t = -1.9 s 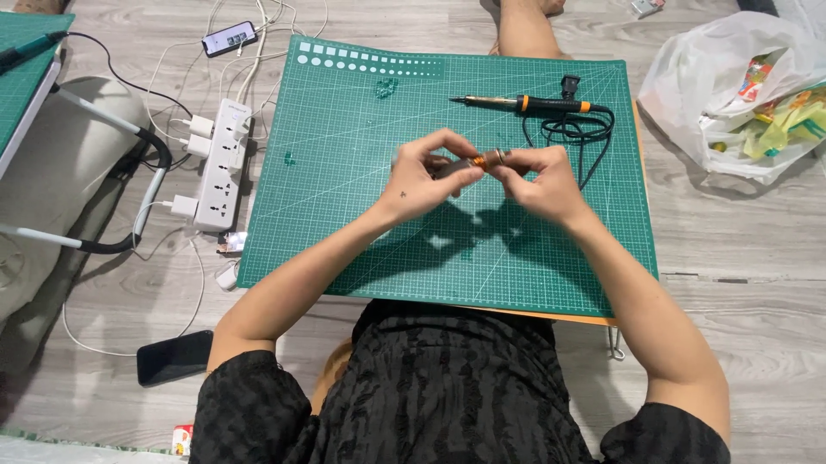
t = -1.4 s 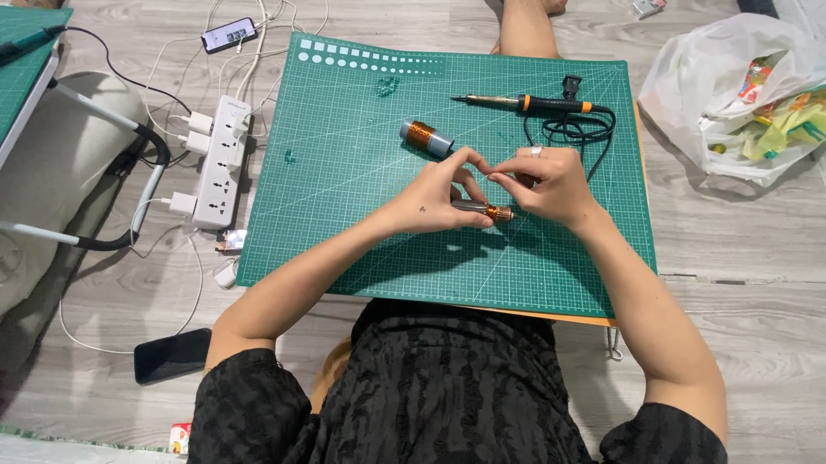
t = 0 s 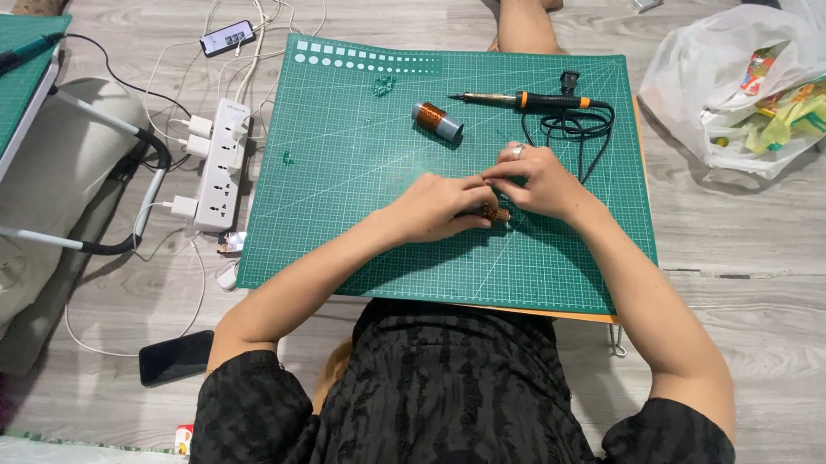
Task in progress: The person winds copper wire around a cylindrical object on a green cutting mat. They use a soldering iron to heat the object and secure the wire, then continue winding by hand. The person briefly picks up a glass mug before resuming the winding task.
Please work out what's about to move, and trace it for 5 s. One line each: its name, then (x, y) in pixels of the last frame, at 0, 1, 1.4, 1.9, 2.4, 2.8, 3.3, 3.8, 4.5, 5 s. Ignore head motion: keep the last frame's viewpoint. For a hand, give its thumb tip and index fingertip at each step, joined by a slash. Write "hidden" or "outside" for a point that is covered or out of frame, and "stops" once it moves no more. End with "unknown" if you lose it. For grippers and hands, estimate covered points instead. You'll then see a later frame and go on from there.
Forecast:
motor armature with copper windings: (480, 210) (459, 205) (459, 205) (459, 205) (459, 205) (459, 205) (459, 205) (459, 205) (465, 211) (477, 212)
grey spool of copper wire: (436, 121) (447, 133) (436, 125) (424, 120) (422, 118) (433, 127) (446, 137) stops
black and orange soldering iron: (528, 101) (531, 102) (533, 112) (540, 103) (538, 107) (522, 125) (495, 138) stops
left hand: (487, 223)/(486, 205) (420, 129)/(445, 111) (424, 135)/(434, 108) (413, 131)/(432, 111) (429, 132)/(423, 123) (428, 140)/(433, 129) (444, 144)/(448, 126) (422, 143)/(443, 117) (477, 219)/(481, 199) (484, 220)/(483, 200)
right hand: (493, 181)/(486, 179) (566, 123)/(559, 86) (557, 123)/(554, 110) (568, 122)/(555, 99) (567, 122)/(552, 101) (553, 132)/(534, 117) (518, 140)/(503, 131) (520, 146)/(507, 120) (484, 190)/(483, 189) (485, 195)/(480, 188)

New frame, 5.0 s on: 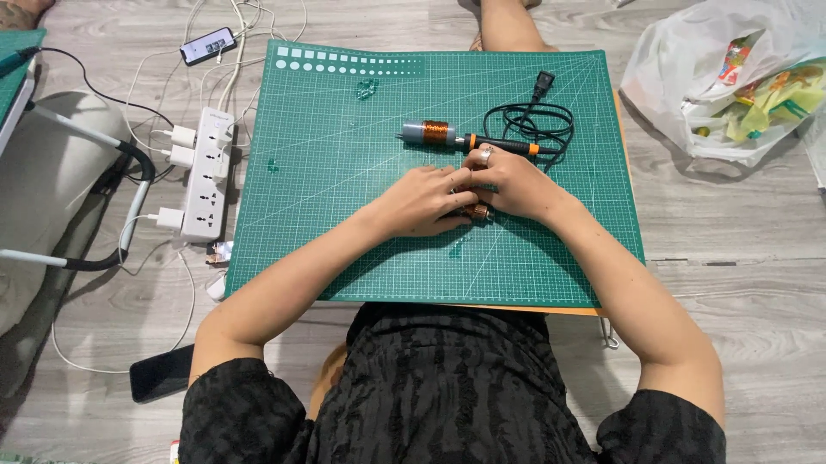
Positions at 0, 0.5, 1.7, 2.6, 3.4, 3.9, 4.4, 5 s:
motor armature with copper windings: (465, 210) (473, 177) (461, 170) (472, 190) (458, 184) (450, 164) stops
left hand: (471, 218)/(470, 198) (471, 184)/(473, 164) (466, 175)/(468, 157) (475, 196)/(471, 186) (473, 191)/(470, 170) (465, 168)/(461, 159) (463, 163)/(461, 162) (460, 160)/(459, 161)
right hand: (471, 193)/(466, 185) (465, 191)/(459, 165) (468, 186)/(469, 183) (485, 166)/(486, 163) (470, 167)/(480, 171) (480, 157)/(484, 157) (470, 176)/(479, 178) (490, 153)/(497, 163)

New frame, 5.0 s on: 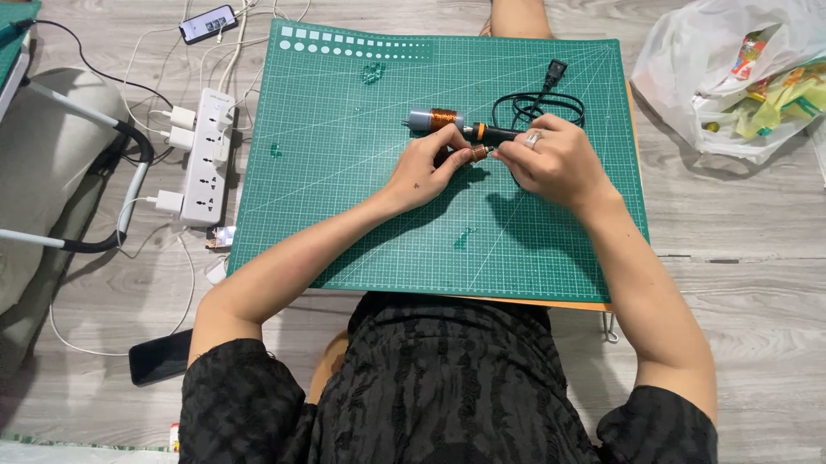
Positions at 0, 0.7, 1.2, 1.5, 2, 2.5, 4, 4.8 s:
motor armature with copper windings: (456, 155) (449, 140) (466, 182) (467, 184) (463, 177) (459, 153) (466, 146) (484, 183)
left hand: (469, 150)/(468, 151) (454, 126)/(459, 119) (483, 194)/(489, 171) (473, 193)/(483, 171) (474, 186)/(476, 158) (472, 160)/(459, 146) (472, 156)/(464, 135) (490, 192)/(496, 166)
right hand: (501, 144)/(508, 154) (485, 165)/(480, 165) (496, 163)/(489, 157) (488, 153)/(493, 154) (480, 159)/(493, 163) (483, 159)/(488, 162) (492, 157)/(486, 155) (489, 149)/(495, 150)

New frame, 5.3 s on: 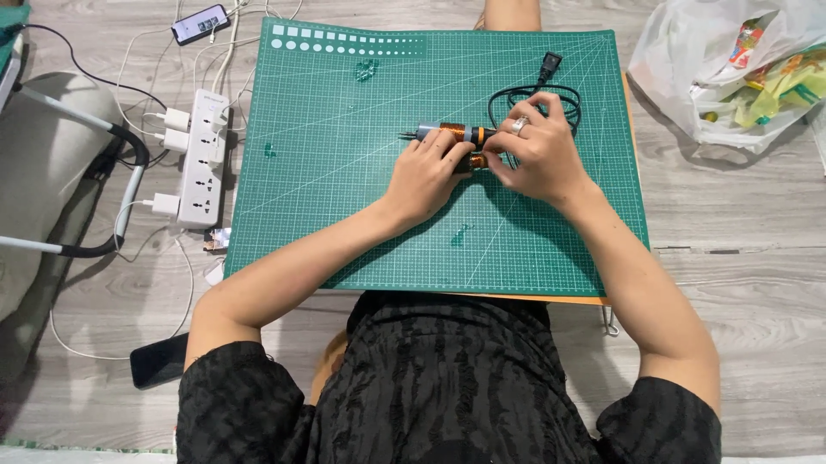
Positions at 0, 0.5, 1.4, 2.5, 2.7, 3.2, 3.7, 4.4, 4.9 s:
motor armature with copper windings: (465, 162) (463, 151) (483, 174) (465, 145) (464, 144) (474, 142) (493, 184) (469, 166) (474, 159)
left hand: (467, 170)/(469, 147) (468, 159)/(466, 138) (484, 184)/(489, 162) (461, 153)/(458, 136) (459, 153)/(456, 137) (467, 149)/(467, 126) (485, 190)/(495, 171) (470, 171)/(469, 154) (470, 173)/(473, 148)
right hand: (486, 143)/(492, 144) (477, 148)/(484, 152) (480, 151)/(481, 147) (475, 156)/(473, 148) (484, 149)/(485, 147) (480, 150)/(486, 154) (487, 148)/(485, 147) (480, 157)/(482, 158) (488, 147)/(474, 152)

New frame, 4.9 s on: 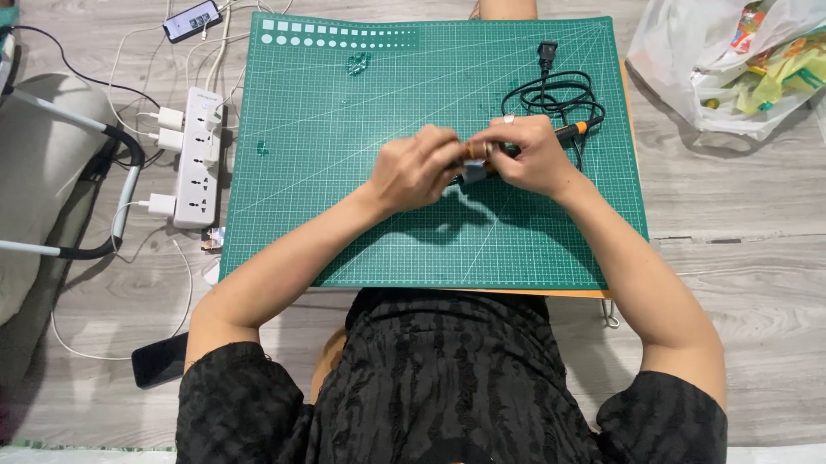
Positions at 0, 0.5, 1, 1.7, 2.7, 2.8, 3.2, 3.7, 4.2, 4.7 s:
motor armature with copper windings: (467, 152) (473, 164) (474, 164) (476, 166) (478, 165) (478, 165) (479, 165) (478, 165) (477, 167) (472, 155)
left hand: (463, 167)/(466, 141) (470, 175)/(476, 153) (470, 174)/(476, 152) (469, 175)/(478, 154) (468, 174)/(477, 154) (467, 174)/(477, 153) (467, 174)/(476, 154) (467, 176)/(475, 156) (470, 178)/(477, 157) (469, 163)/(468, 149)
right hand: (482, 140)/(468, 145) (470, 144)/(480, 140) (471, 144)/(481, 141) (473, 147)/(481, 145) (471, 146)/(481, 142) (472, 146)/(481, 143) (474, 146)/(481, 142) (472, 146)/(480, 144) (473, 147)/(480, 143) (490, 137)/(484, 125)

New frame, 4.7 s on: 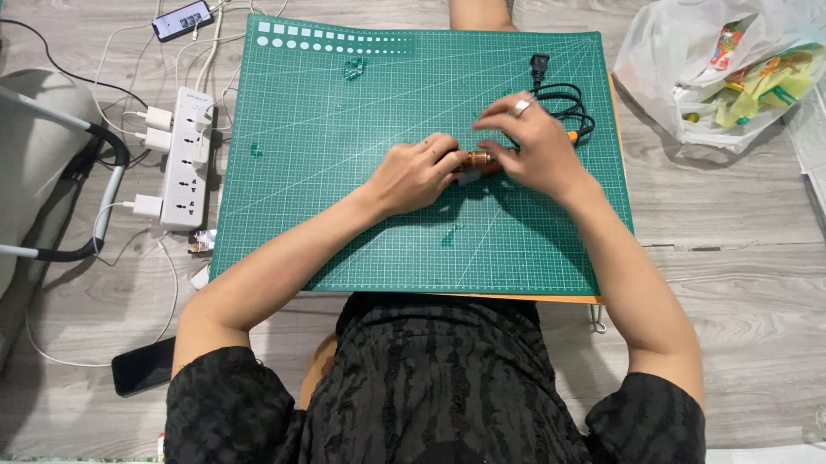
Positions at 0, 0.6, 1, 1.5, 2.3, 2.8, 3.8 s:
motor armature with copper windings: (466, 160) (317, 161) (197, 217) (201, 201) (397, 115) (428, 129) (428, 139)
clear glass mug: hidden (821, 217) (821, 217) (715, 19) (796, 188) (545, 281) (463, 357)
left hand: (463, 167)/(462, 153) (319, 174)/(318, 147) (204, 218)/(184, 205) (209, 202)/(189, 186) (402, 124)/(400, 106) (427, 138)/(425, 121) (431, 147)/(427, 131)
right hand: (484, 143)/(479, 130) (666, 143)/(666, 92) (706, 48)/(735, 42) (691, 60)/(685, 63) (809, 219)/(798, 245) (570, 306)/(571, 297) (484, 344)/(522, 345)

